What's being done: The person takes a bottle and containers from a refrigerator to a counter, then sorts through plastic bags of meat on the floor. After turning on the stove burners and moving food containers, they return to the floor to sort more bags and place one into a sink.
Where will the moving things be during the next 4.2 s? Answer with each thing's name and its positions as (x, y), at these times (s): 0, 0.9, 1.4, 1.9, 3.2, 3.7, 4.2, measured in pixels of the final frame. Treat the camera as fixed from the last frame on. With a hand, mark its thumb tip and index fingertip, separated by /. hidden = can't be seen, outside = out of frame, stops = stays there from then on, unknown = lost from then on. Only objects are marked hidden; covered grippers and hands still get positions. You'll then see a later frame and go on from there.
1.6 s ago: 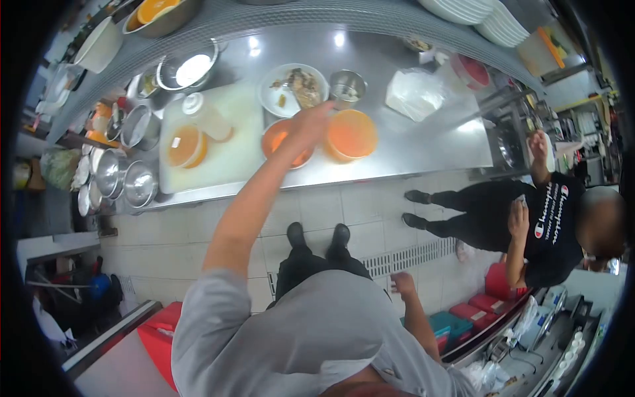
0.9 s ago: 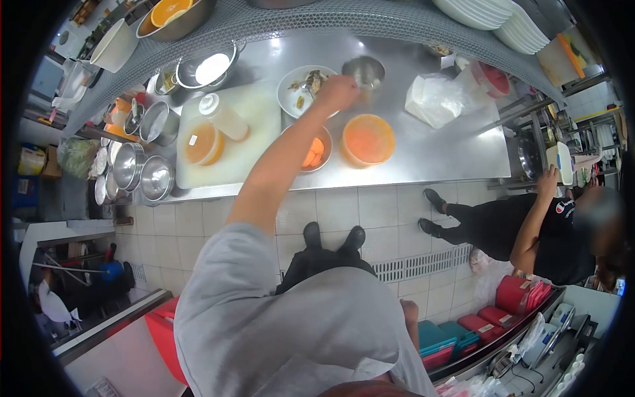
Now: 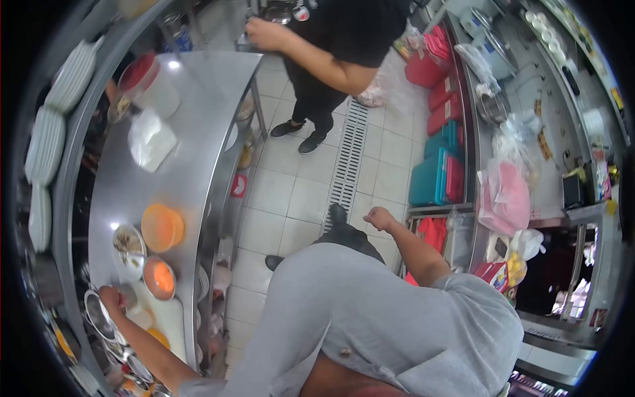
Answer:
left hand: (112, 285)/(115, 288) (328, 179)/(326, 181) (360, 116)/(356, 120) (392, 75)/(386, 76) (392, 42)/(390, 49) unknown
right hand: (364, 218)/(371, 220) (423, 114)/(428, 118) (428, 90)/(435, 92) (410, 89)/(415, 89) (389, 60)/(392, 55) unknown

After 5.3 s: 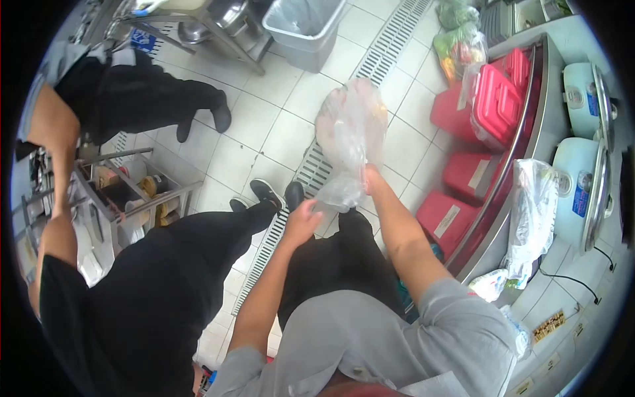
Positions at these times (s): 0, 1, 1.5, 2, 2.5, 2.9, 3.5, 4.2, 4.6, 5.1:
large clear plastic bag: (350, 139) (330, 227) (280, 284) (254, 324) (225, 339) (211, 351) (202, 358) (189, 368) (181, 372) (174, 367)
bunch of packaged raw meat: (351, 119) (345, 170) hidden hidden hidden hidden (218, 324) (205, 339) (201, 346) (197, 344)
left hand: (320, 217)/(316, 205) (275, 372)/(279, 370) (234, 388)/(238, 387) (261, 395)/(265, 394) outside outside (188, 396)/(189, 396) (168, 387)/(168, 385) (157, 382)/(156, 380) (141, 376)/(141, 374)
right hand: (355, 167)/(352, 171) (349, 238)/(348, 229) (272, 289)/(276, 282) (245, 326)/(247, 321) (222, 341)/(224, 337) (204, 350)/(206, 347) (204, 362)/(206, 360) (196, 373)/(198, 371) (193, 378)/(196, 378) (187, 373)/(190, 373)

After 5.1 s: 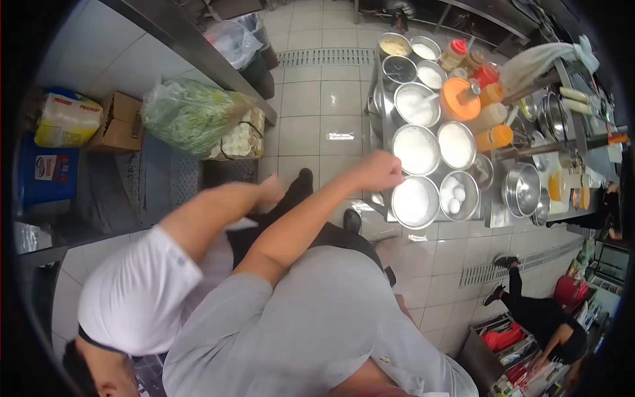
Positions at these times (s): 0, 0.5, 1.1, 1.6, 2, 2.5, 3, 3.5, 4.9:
large clear plastic bag: (405, 260) (383, 239) hidden hidden hidden outside outside outside outside
bunch of packaged raw meat: (405, 256) hidden hidden hidden hidden hidden outside outside outside
left hand: (398, 181)/(392, 177) (267, 100)/(264, 103) (285, 14)/(284, 18) outside outside outside outside outside outside
right hand: (389, 287)/(390, 291) (372, 214)/(372, 219) (344, 138)/(345, 143) (351, 68)/(351, 73) (345, 36)/(345, 40) outside outside outside unknown

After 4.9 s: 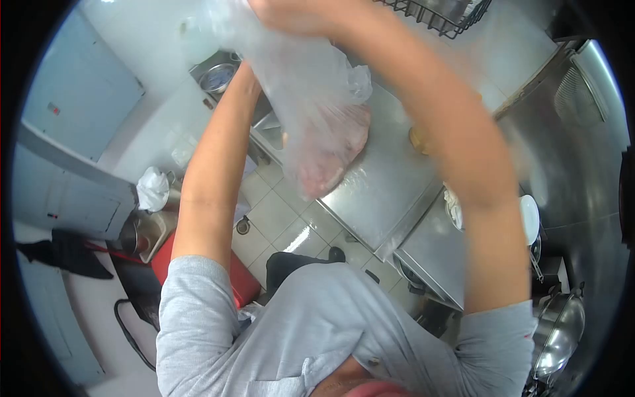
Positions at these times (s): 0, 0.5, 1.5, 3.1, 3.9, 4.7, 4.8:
large clear plastic bag: (308, 99) (293, 89) (256, 64) (238, 40) (217, 47) (159, 262) (165, 304)
bunch of packaged raw meat: (327, 147) (329, 148) (276, 124) (258, 97) (285, 123) stops
left hand: (283, 16)/(295, 18) (279, 74)/(280, 78) (279, 101)/(273, 76) outside (187, 47)/(195, 42) (175, 264)/(166, 265) (174, 313)/(170, 309)
right hand: outside (314, 146)/(321, 153) (296, 65)/(290, 66) outside (284, 78)/(292, 77) (178, 268)/(170, 261) (185, 298)/(177, 295)

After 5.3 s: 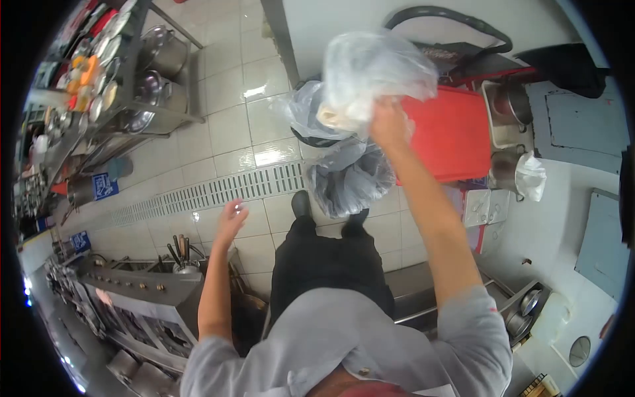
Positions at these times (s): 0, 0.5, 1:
large clear plastic bag: (375, 77) (331, 110) (368, 122)
left hand: (245, 210)/(241, 201) (252, 282)/(252, 283) (273, 174)/(272, 165)
right hand: (377, 116)/(375, 103) (329, 121)/(330, 117) (420, 238)/(427, 230)

